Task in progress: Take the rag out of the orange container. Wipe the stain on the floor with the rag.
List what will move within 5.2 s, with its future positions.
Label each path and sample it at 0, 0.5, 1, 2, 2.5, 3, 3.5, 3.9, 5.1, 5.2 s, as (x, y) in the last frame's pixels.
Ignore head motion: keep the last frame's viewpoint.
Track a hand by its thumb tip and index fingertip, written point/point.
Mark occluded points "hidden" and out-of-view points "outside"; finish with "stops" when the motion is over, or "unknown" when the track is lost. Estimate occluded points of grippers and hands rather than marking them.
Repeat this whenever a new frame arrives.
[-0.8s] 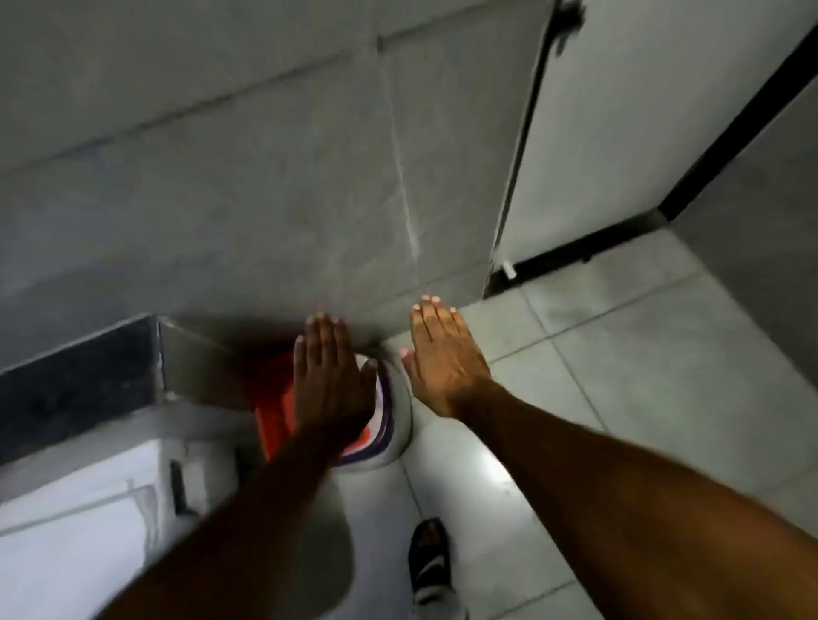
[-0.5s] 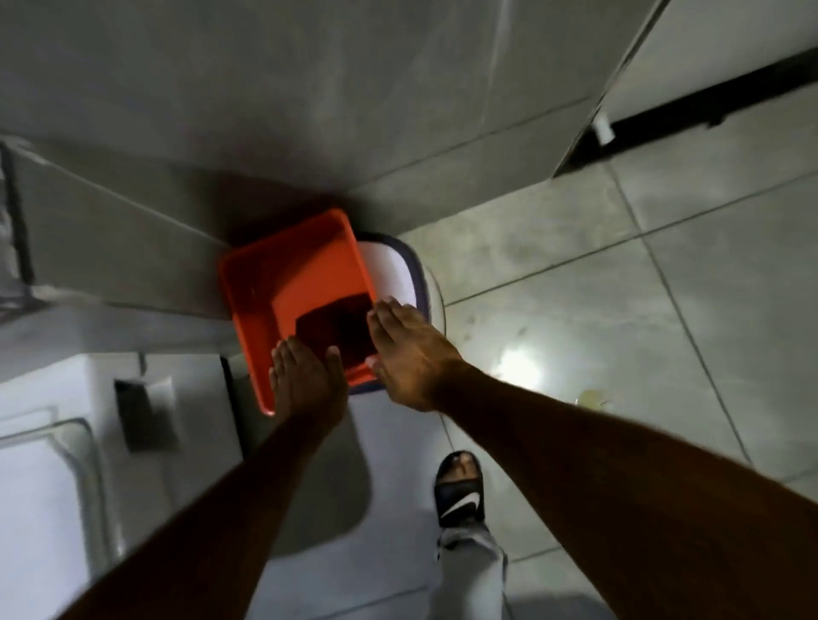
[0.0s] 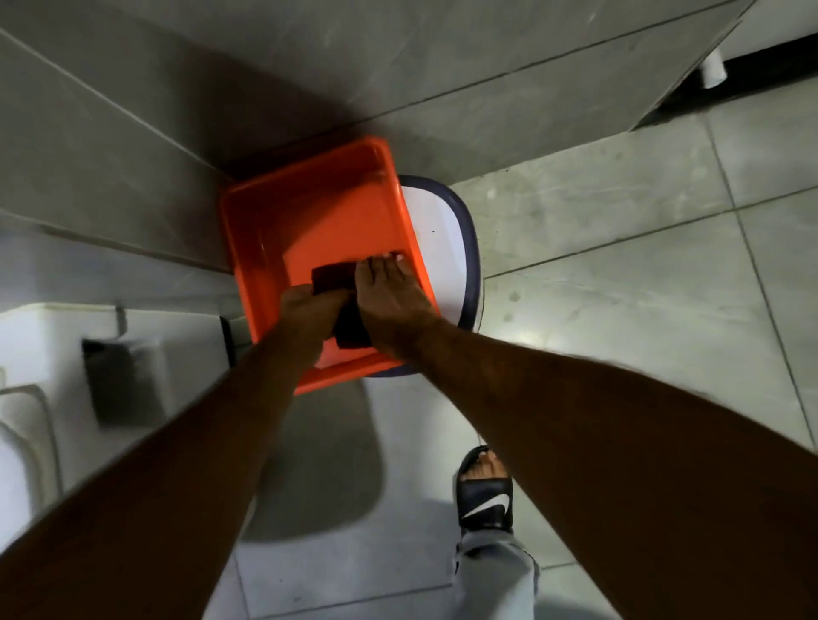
dark red rag: (348, 302) (614, 352) (705, 484) (694, 432) (658, 375) (648, 373) (697, 376) (658, 388) (646, 494) (682, 495)
left hand: (352, 301)/(345, 297) (638, 353)/(630, 324) (684, 464)/(662, 419) (579, 438)/(593, 371) (584, 440)/(577, 363) (583, 441)/(575, 363) (582, 441)/(576, 363) (583, 442)/(573, 365) (625, 443)/(598, 433) (664, 454)/(656, 481)
right hand: (365, 297)/(369, 256) (658, 330)/(631, 318) (713, 492)/(726, 472) (655, 449)/(670, 417) (624, 395)/(631, 363) (616, 391)/(620, 361) (652, 384)/(666, 354) (645, 415)/(632, 388) (649, 494)/(659, 472) (681, 500)/(699, 471)

